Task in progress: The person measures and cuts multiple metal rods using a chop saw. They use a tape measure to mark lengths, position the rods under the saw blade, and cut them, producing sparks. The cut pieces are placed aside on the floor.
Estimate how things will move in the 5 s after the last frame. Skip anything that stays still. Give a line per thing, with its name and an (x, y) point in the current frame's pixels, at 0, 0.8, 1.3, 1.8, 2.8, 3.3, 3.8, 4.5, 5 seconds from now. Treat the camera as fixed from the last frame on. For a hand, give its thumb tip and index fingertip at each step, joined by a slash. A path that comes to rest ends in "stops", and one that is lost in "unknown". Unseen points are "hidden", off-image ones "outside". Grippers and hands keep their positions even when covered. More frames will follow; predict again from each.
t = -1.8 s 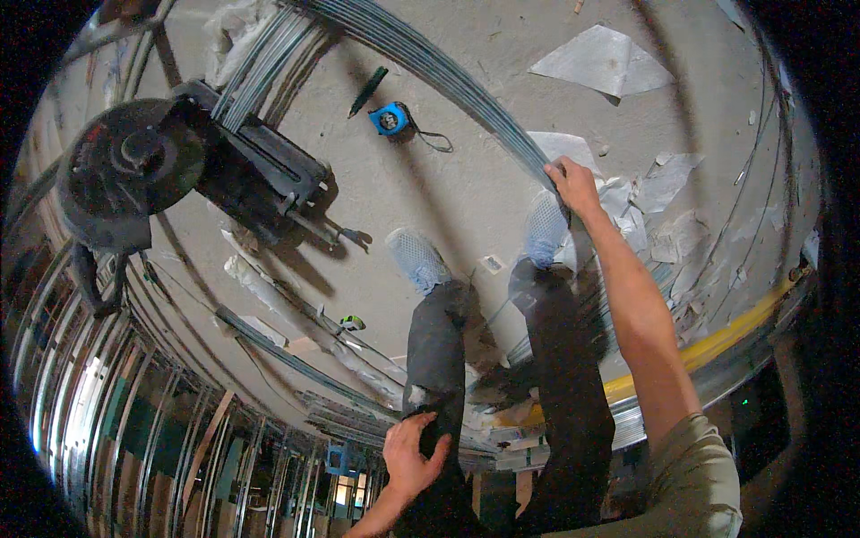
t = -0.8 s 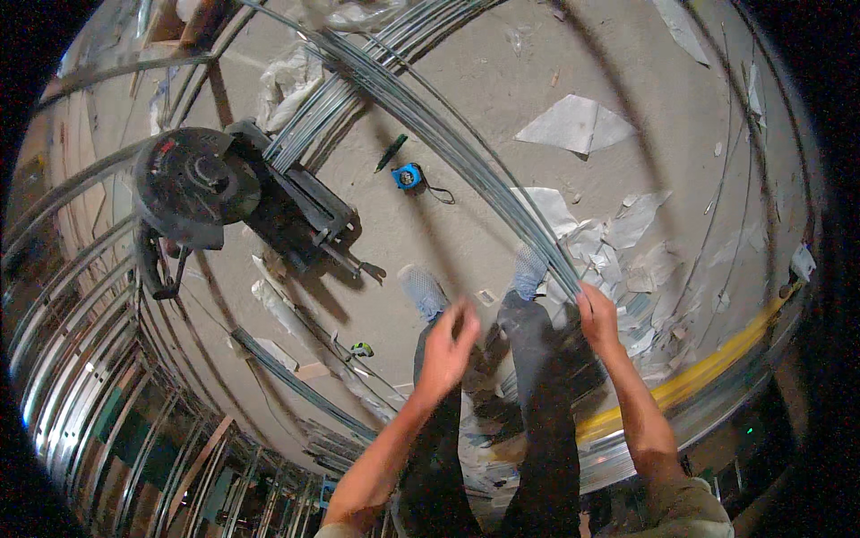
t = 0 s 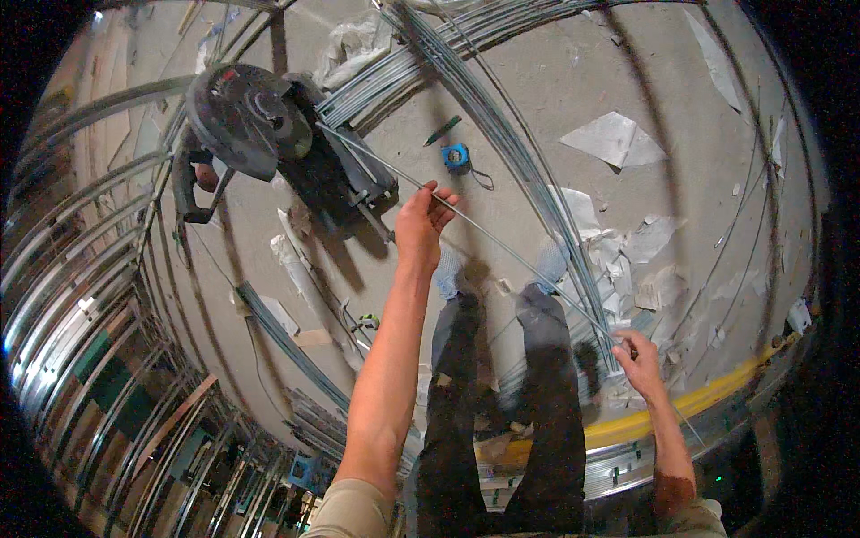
thin threaded metal rod: (500, 245) (480, 250) (481, 241) (552, 172) (608, 165) stops
thin threaded metal rod: hidden hidden hidden hidden (518, 148) (525, 223) (536, 242) (487, 239) (486, 234)
left hand: (423, 187)/(434, 181) (401, 194)/(411, 192) (403, 186)/(409, 195) (431, 162)/(436, 170) (463, 148)/(463, 148) (414, 106)/(417, 95) (445, 165)/(452, 153) (410, 192)/(419, 191) (412, 183)/(418, 194)
right hand: (615, 349)/(618, 342) (609, 332)/(615, 333) (614, 324)/(619, 321) (624, 253)/(625, 250) (568, 260)/(566, 249) (544, 312)/(551, 315) (602, 365)/(602, 363) (635, 343)/(639, 343) (642, 336)/(649, 334)

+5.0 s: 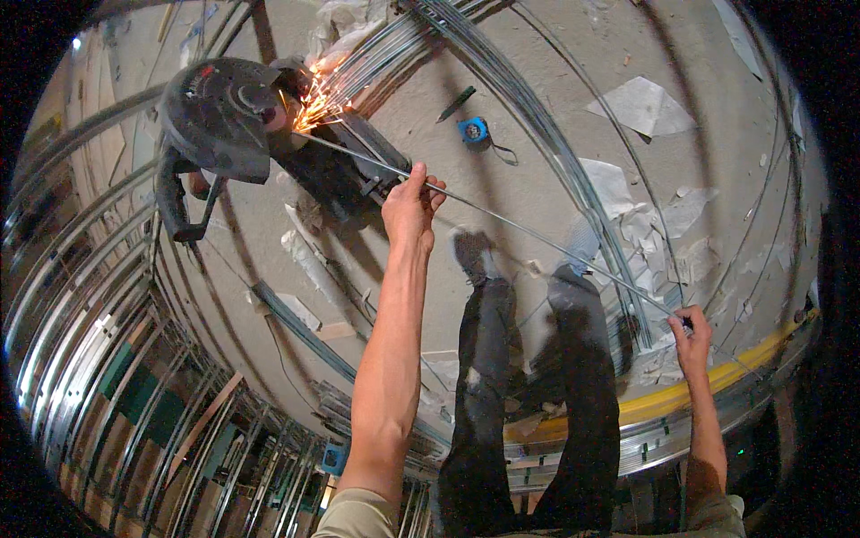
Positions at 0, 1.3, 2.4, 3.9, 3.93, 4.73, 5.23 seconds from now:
thin threaded metal rod: (505, 221) (620, 126) stops
thin threaded metal rod: hidden (536, 136) (510, 210) (512, 210) (511, 210) (496, 214) (514, 205)
left hand: (417, 165)/(425, 176) (476, 206)/(477, 208) (491, 177)/(513, 184) (429, 156)/(441, 150) (417, 153)/(428, 147) (377, 157)/(390, 158) (378, 141)/(400, 145)
right hand: (674, 319)/(681, 317) (587, 191)/(586, 187) (584, 262)/(581, 254) (623, 320)/(622, 321) (629, 322)/(629, 323) (656, 301)/(663, 299) (657, 290)/(657, 292)

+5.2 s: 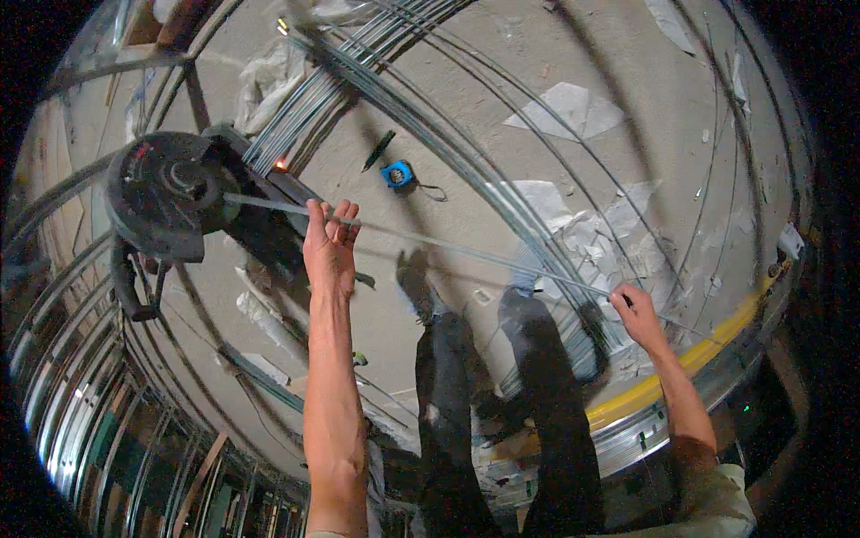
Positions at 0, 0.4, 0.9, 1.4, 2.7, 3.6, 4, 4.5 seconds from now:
thin threaded metal rod: (450, 247) (538, 130) hidden hidden hidden hidden hidden hidden
thin threaded metal rod: hidden hidden (509, 187) (509, 191) (442, 268) (533, 129) hidden hidden
left hand: (307, 206)/(331, 204) (390, 238)/(402, 239) (453, 264)/(462, 269) (466, 256)/(476, 256) (343, 235)/(357, 229) (379, 234)/(388, 235) (409, 276)/(415, 279) (434, 248)/(437, 248)
right hand: (613, 298)/(614, 299) (591, 191)/(593, 194) (534, 202)/(537, 200) (567, 241)/(562, 245) (609, 319)/(613, 319) (592, 233)/(594, 228) (545, 176)/(547, 166) (526, 228)/(528, 223)

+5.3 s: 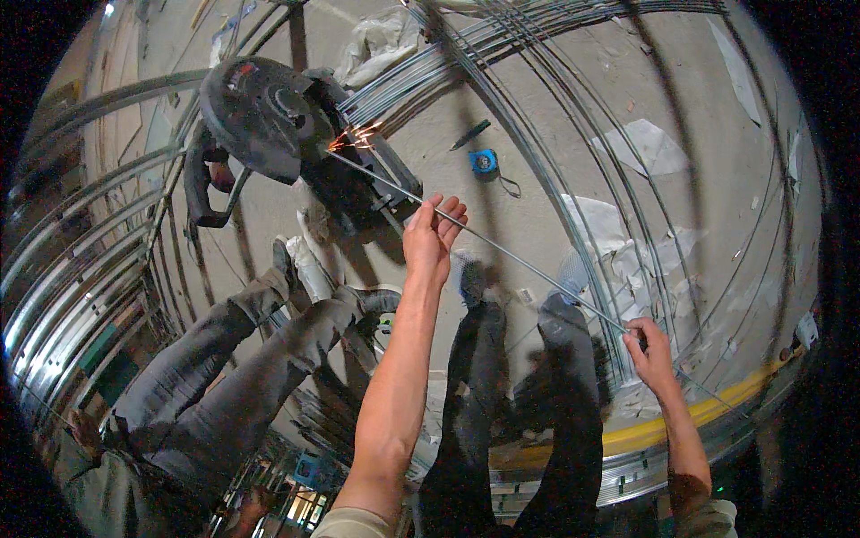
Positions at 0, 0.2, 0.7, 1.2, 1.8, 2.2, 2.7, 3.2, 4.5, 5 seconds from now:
thin threaded metal rod: (517, 260) (515, 261) (516, 256) (613, 158) hidden hidden hidden hidden hidden hidden
thin threaded metal rod: hidden hidden hidden hidden (539, 164) (542, 180) (516, 254) (513, 248) hidden hidden
thin threaded metal rod: hidden hidden hidden hidden hidden hidden hidden hidden (534, 164) (511, 240)
left hand: (425, 198)/(441, 196) (422, 199)/(435, 200) (428, 192)/(439, 204) (456, 213)/(457, 220) (477, 244)/(478, 245) (478, 169)/(497, 165) (415, 189)/(430, 186) (419, 184)/(430, 191) (496, 215)/(504, 221) (425, 165)/(450, 152)
right hand: (629, 337)/(630, 329) (630, 336)/(631, 332) (634, 331)/(638, 327) (647, 249)/(648, 248) (576, 217)/(580, 214) (624, 308)/(621, 299) (636, 330)/(635, 327) (638, 328)/(645, 326) (576, 242)/(581, 239) (623, 359)/(618, 343)

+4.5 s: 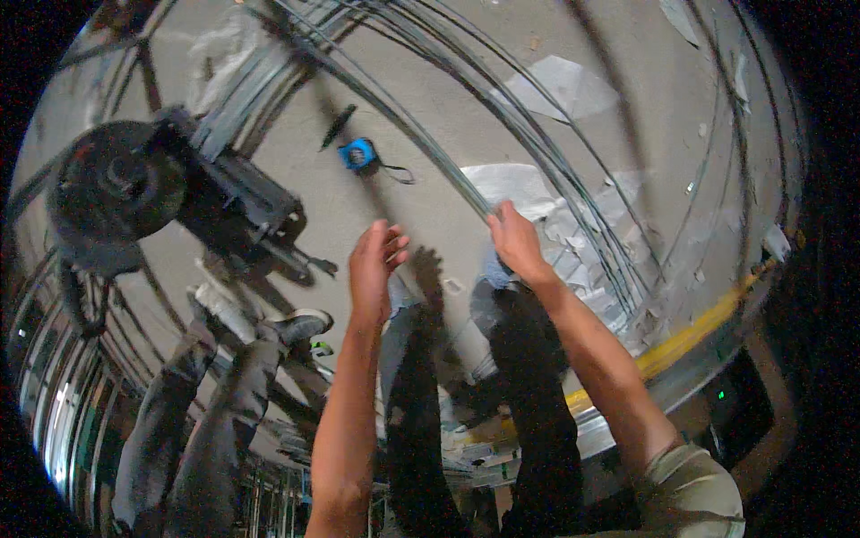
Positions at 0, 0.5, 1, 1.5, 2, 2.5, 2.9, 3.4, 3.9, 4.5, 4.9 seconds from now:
thin threaded metal rod: (423, 139) (390, 257) (381, 262) (383, 263) (408, 233) hidden hidden hidden hidden hidden hidden
thin threaded metal rod: hidden hidden hidden hidden hidden hidden (422, 142) (422, 145) (426, 144) (394, 233) (381, 246)
left hand: (375, 222)/(393, 221) (262, 197)/(289, 170) (250, 223)/(276, 207) (259, 222)/(280, 219) (256, 210)/(285, 208) (346, 238)/(363, 239) (365, 230)/(375, 227) (394, 229)/(394, 225) (399, 225)/(402, 225) (274, 181)/(293, 169) (258, 209)/(275, 198)
right hand: (493, 218)/(499, 213) (573, 354)/(564, 336) (572, 332)/(575, 325) (581, 325)/(581, 317) (584, 287)/(586, 280) (516, 155)/(520, 149) (477, 205)/(485, 205) (485, 207)/(489, 198) (482, 205)/(484, 205) (585, 329)/(578, 310) (577, 312)/(578, 302)

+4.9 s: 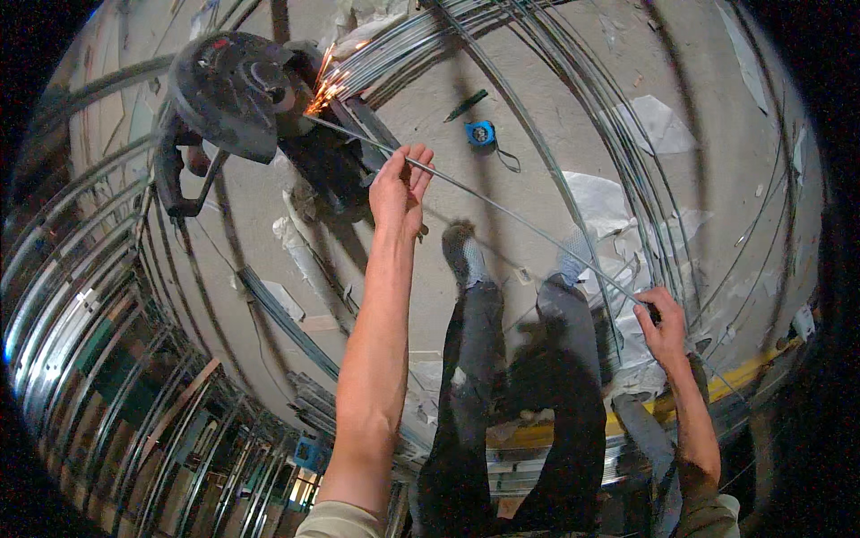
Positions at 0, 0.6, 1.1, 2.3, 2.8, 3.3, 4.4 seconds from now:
thin threaded metal rod: (504, 210) (505, 206) (621, 132) hidden hidden hidden hidden
thin threaded metal rod: hidden hidden hidden (521, 197) (506, 209) (518, 217) hidden
left hand: (396, 150)/(408, 147) (401, 146)/(410, 154) (427, 164)/(434, 174) (419, 130)/(443, 121) (395, 154)/(414, 153) (408, 147)/(413, 164) (469, 204)/(473, 203)
right hand: (640, 308)/(642, 299) (651, 293)/(657, 286) (650, 200)/(656, 196) (633, 319)/(628, 302) (643, 297)/(644, 290) (637, 296)/(638, 288) (556, 199)/(556, 194)

